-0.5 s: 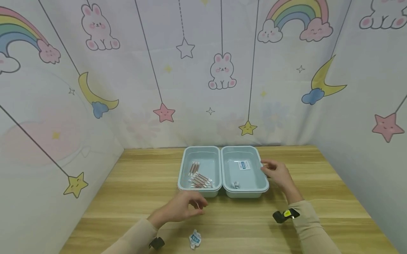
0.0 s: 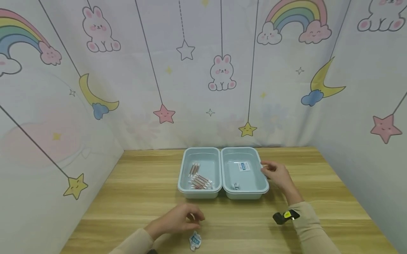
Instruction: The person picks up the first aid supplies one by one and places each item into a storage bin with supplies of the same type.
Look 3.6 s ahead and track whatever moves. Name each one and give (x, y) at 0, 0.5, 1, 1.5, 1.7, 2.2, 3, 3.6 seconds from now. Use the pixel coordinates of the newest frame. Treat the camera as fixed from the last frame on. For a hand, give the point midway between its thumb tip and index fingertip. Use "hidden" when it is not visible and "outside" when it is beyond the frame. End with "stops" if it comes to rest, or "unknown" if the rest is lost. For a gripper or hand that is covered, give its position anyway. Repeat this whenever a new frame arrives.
small white and blue wipe packet: (195, 241) (195, 241) (196, 241) (196, 242) (196, 242) (198, 242) (212, 217) (223, 194)
left hand: (199, 221) (196, 232) (195, 239) (195, 240) (194, 239) (196, 236) (210, 214) (220, 190)

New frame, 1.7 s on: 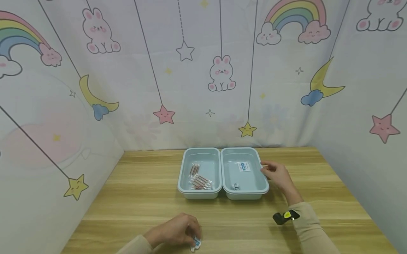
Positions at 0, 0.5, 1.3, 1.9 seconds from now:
small white and blue wipe packet: (196, 243) (198, 242) (213, 218) (223, 194)
left hand: (195, 239) (197, 236) (210, 214) (220, 190)

